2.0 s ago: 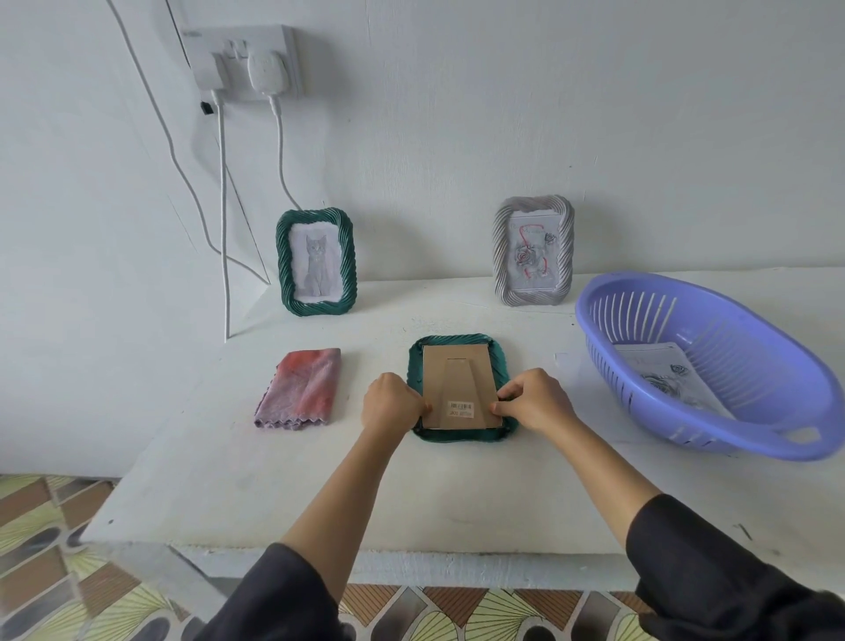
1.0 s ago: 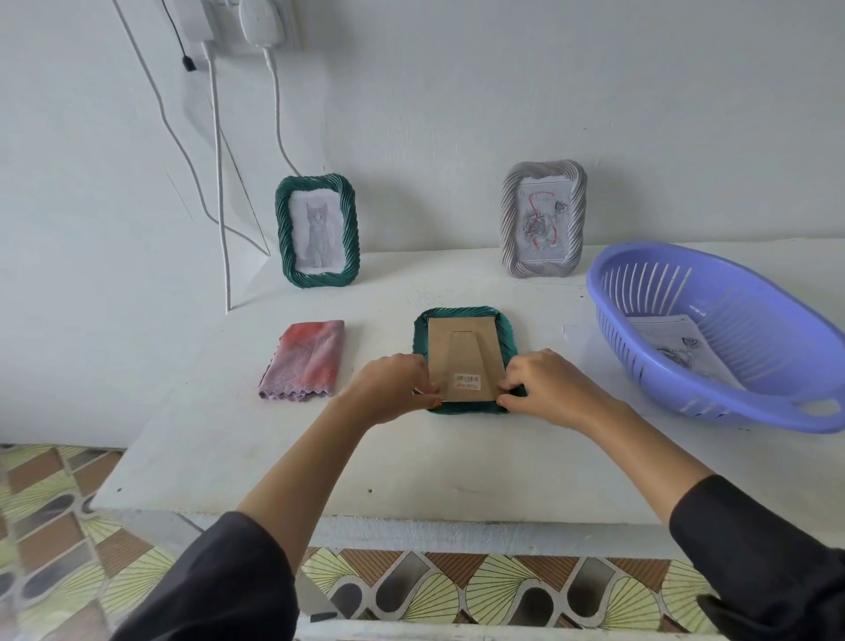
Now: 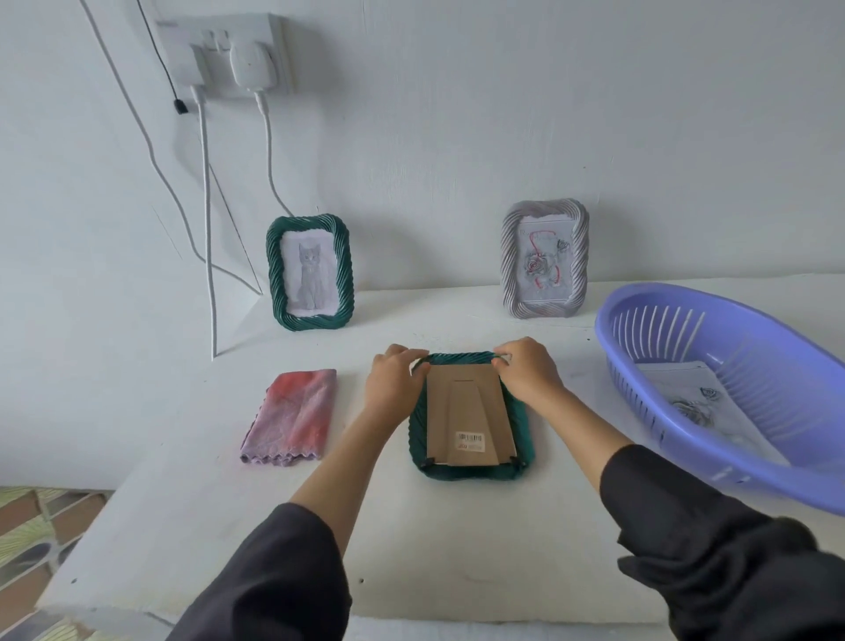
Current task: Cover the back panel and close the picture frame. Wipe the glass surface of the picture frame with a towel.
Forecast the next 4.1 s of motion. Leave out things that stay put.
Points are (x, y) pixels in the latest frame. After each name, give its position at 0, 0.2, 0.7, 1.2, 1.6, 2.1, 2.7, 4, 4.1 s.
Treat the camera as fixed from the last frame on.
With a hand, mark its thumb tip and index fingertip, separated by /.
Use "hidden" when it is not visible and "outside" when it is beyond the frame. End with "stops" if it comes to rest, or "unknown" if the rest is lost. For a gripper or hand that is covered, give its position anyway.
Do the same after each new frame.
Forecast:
green picture frame with flower print: (469, 415) (469, 415) (470, 416) (470, 416) (470, 416) (470, 413) (490, 390) (446, 418) (447, 419)
left hand: (424, 360)/(426, 349) (427, 362)/(427, 352) (428, 366)/(429, 355) (429, 366)/(432, 363) (432, 365)/(432, 362) (415, 387)/(420, 377) (459, 336)/(464, 327) (365, 378)/(316, 357) (345, 397)/(274, 372)
right hand: (499, 357)/(496, 352) (497, 362)/(497, 354) (494, 362)/(494, 356) (497, 363)/(493, 361) (502, 367)/(495, 375) (514, 401)/(509, 382) (501, 330)/(494, 331) (488, 402)/(496, 372) (489, 404)/(496, 373)

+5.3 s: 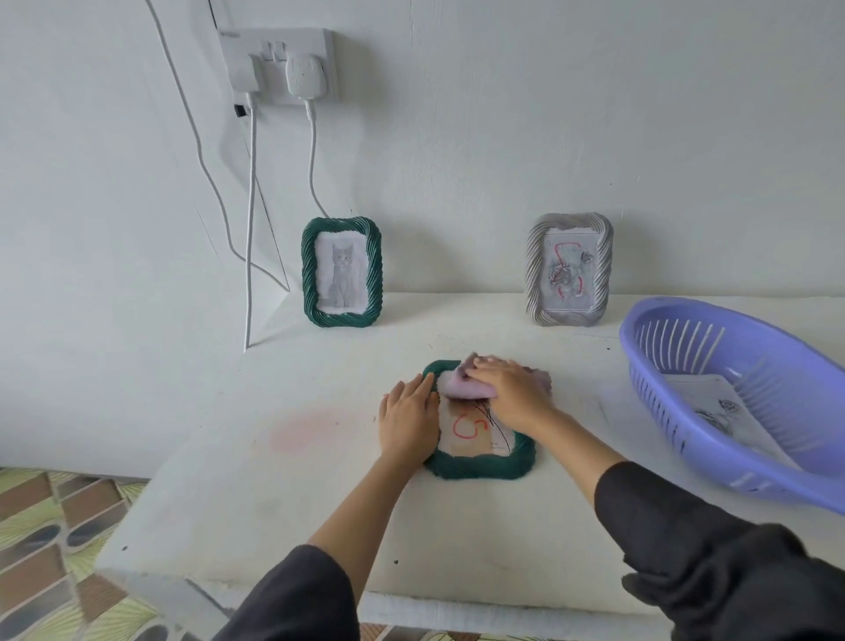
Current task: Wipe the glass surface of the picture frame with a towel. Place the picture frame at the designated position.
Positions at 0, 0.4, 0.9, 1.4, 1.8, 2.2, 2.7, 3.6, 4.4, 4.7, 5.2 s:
green picture frame with flower print: (478, 420) (475, 419) (476, 419) (476, 419) (475, 419) (477, 419) (477, 419) (478, 418) (454, 290) (446, 263) (442, 267)
pink and purple towel: (478, 383) (495, 417) (504, 406) (497, 403) (500, 441) (523, 363) (394, 365) (315, 393) stops
left hand: (431, 391)/(429, 367) (431, 389)/(430, 367) (430, 390)/(429, 368) (430, 390)/(430, 368) (429, 391)/(430, 368) (457, 355)/(433, 338) (417, 365)/(378, 326) (432, 407)/(417, 408) (419, 303)/(415, 289) (416, 280)/(412, 266) (415, 281)/(410, 268)
right hand: (498, 386)/(466, 359) (529, 408)/(477, 397) (540, 401)/(488, 392) (527, 394)/(483, 381) (521, 437)/(469, 429) (512, 351)/(513, 353) (535, 342)/(480, 360) (521, 408)/(522, 386) (475, 302)/(469, 296) (459, 271)/(462, 268) (459, 276)/(467, 271)

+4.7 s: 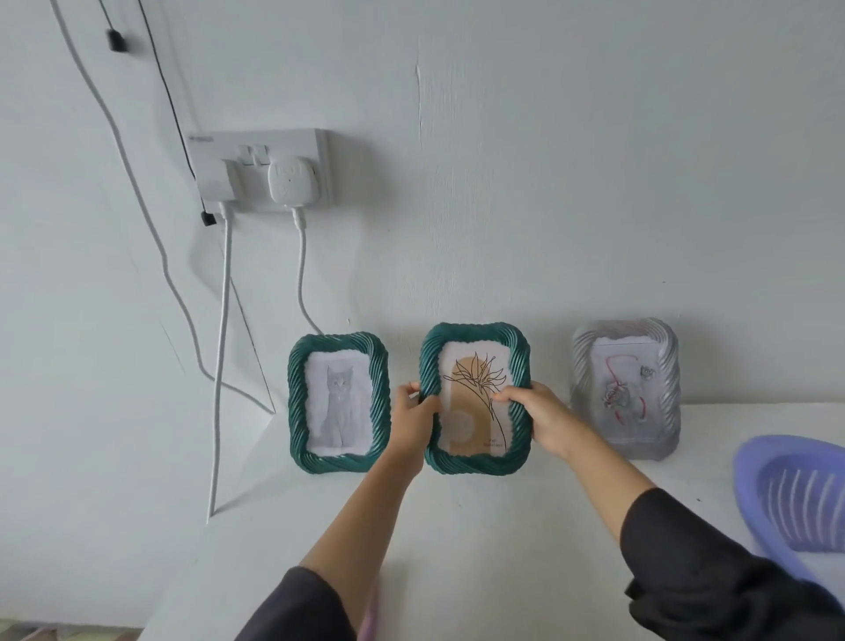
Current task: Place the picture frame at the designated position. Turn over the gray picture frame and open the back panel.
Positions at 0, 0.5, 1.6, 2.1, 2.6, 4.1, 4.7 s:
gray picture frame: (626, 389) (626, 389) (626, 389) (626, 389) (626, 389) (625, 389) (586, 499)
white paper with small sketch: (626, 390) (626, 390) (626, 390) (626, 390) (626, 390) (623, 389) (582, 496)
left hand: (434, 409)/(429, 394) (432, 405)/(424, 388) (436, 419)/(424, 394) (431, 436)/(421, 409) (428, 436)/(416, 410) (572, 409)/(590, 379) (510, 528)/(532, 496)
right hand: (489, 399)/(493, 395) (487, 399)/(497, 395) (494, 413)/(492, 399) (503, 426)/(506, 407) (503, 433)/(512, 410) (683, 389)/(676, 358) (649, 484)/(630, 434)

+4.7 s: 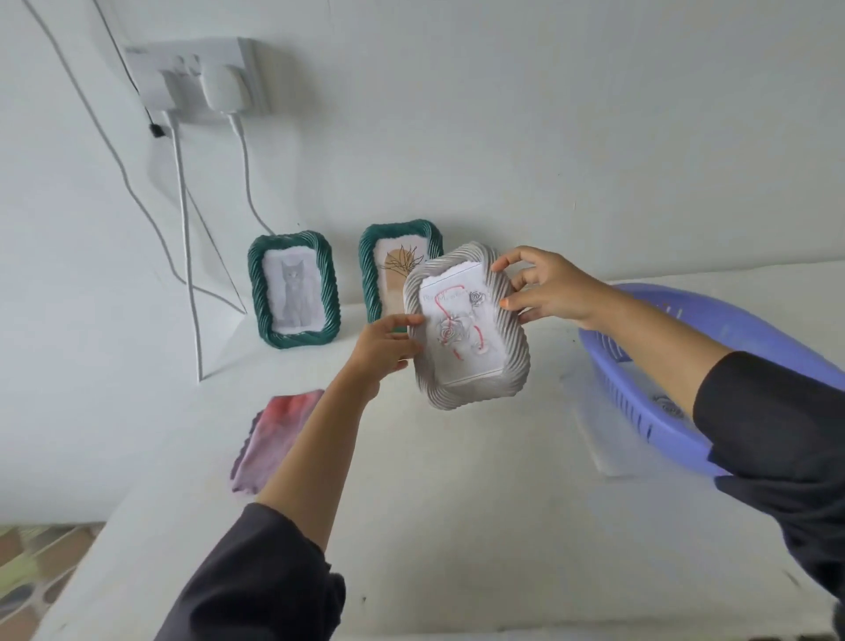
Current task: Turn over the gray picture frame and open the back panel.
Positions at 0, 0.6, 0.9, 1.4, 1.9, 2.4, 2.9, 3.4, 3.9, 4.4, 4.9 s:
gray picture frame: (465, 325) (454, 411) (451, 428) (460, 447) (461, 446) (461, 449) (461, 445) (461, 450) (461, 456) (465, 448) (465, 450)
brown cardboard back panel: hidden hidden (451, 428) (457, 447) stops
left hand: (415, 353)/(427, 326) (417, 340)/(431, 340) (410, 393)/(413, 378) (400, 415)/(395, 417) (412, 394)/(414, 391) (416, 386)/(414, 389) (415, 406)/(419, 404) (438, 529)/(431, 491) (441, 535)/(440, 501) (418, 432)/(419, 426) (419, 435)/(417, 441)
right hand: (503, 307)/(492, 274) (415, 359)/(409, 342) (452, 403)/(448, 387) (452, 467)/(450, 436) (489, 385)/(481, 382) (481, 385)/(486, 389) (502, 419)/(492, 416) (506, 521)/(507, 496) (505, 531)/(509, 515) (492, 428)/(491, 405) (491, 428)/(491, 403)

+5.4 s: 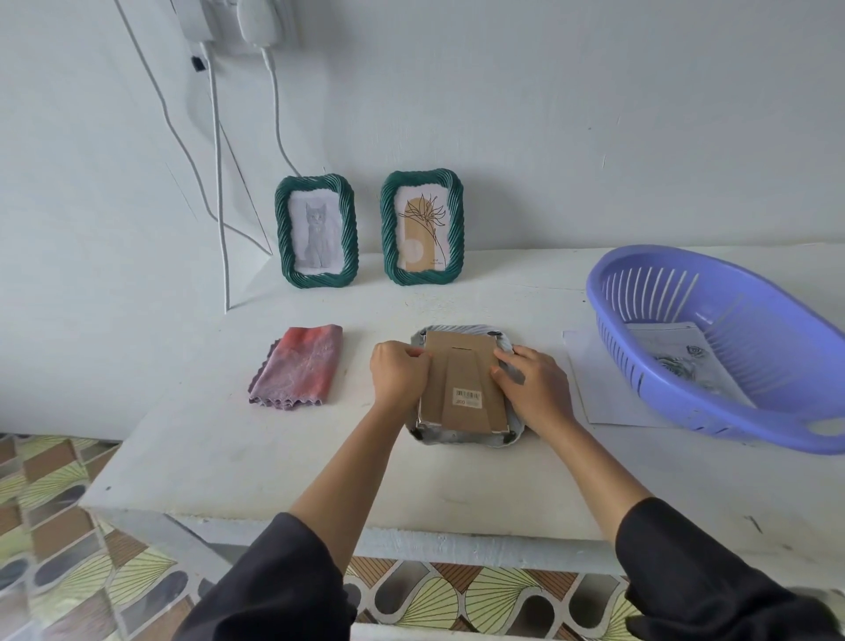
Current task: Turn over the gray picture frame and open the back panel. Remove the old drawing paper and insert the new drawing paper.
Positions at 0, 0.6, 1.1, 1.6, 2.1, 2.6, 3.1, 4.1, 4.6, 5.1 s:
brown cardboard back panel: (463, 381) (436, 349) (370, 364) (377, 372) (367, 373) stops
white paper with small sketch: hidden (464, 387) (464, 387) (464, 387) (461, 384) (438, 361) (565, 364) (606, 386) stops
left hand: (421, 361)/(430, 362) (403, 337)/(408, 313) (333, 352)/(341, 331) (345, 359)/(356, 363) (439, 370)/(415, 366) (414, 344)/(413, 348) (536, 357)/(522, 343) (589, 286)/(577, 288) (623, 312)/(612, 293) (627, 311)/(613, 292)
right hand: (494, 367)/(496, 347) (497, 361)/(494, 338) (484, 375)/(486, 352) (484, 374)/(486, 351) (484, 375)/(486, 350) (504, 355)/(503, 328) (624, 346)/(631, 324) (666, 313)/(689, 319) (691, 403)/(733, 381) (697, 391)/(736, 371)

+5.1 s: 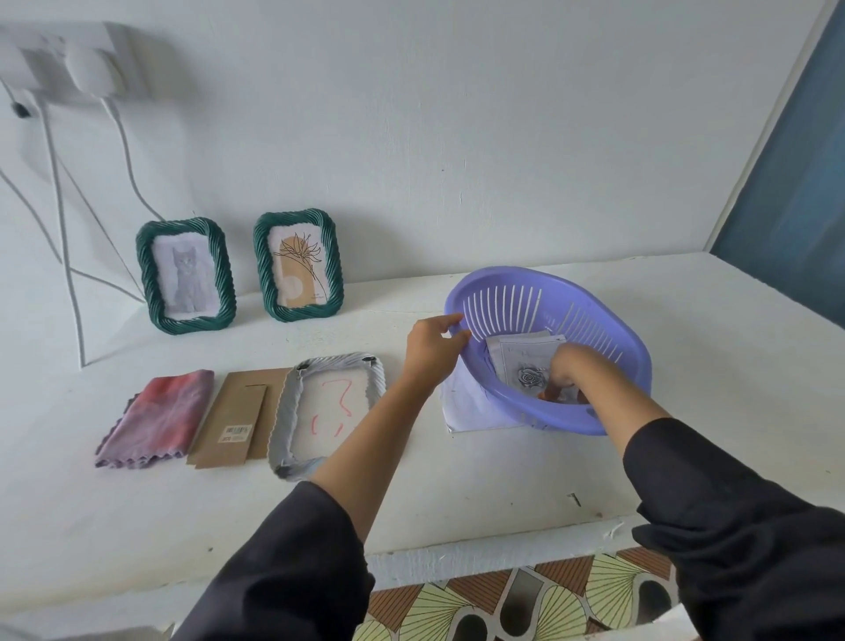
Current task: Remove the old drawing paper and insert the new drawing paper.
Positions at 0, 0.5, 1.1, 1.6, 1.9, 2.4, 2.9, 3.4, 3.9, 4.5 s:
brown cardboard back panel: (239, 416) (239, 416) (239, 416) (239, 416) (239, 416) (239, 416) (239, 416) (247, 415) (249, 420) (288, 376)
white paper with rose drawing: (532, 373) (539, 370) (414, 283) (335, 396) (337, 420) (334, 414) (335, 408) (333, 407) (332, 408) (339, 417)
left hand: (466, 328)/(458, 312) (465, 330)/(460, 313) (412, 293)/(420, 312) (306, 381)/(311, 388) (303, 402)/(295, 381) (309, 406)/(299, 380) (309, 398)/(304, 384) (257, 409)/(231, 394) (260, 414)/(221, 389) (264, 367)/(251, 341)
right hand: (535, 391)/(567, 369) (582, 364)/(580, 352) (408, 311)/(411, 290) (359, 390)/(372, 369) (355, 409)/(366, 392) (354, 407)/(361, 387) (357, 400)/(363, 382) (357, 400)/(361, 382) (358, 399)/(360, 381) (357, 364)/(357, 353)

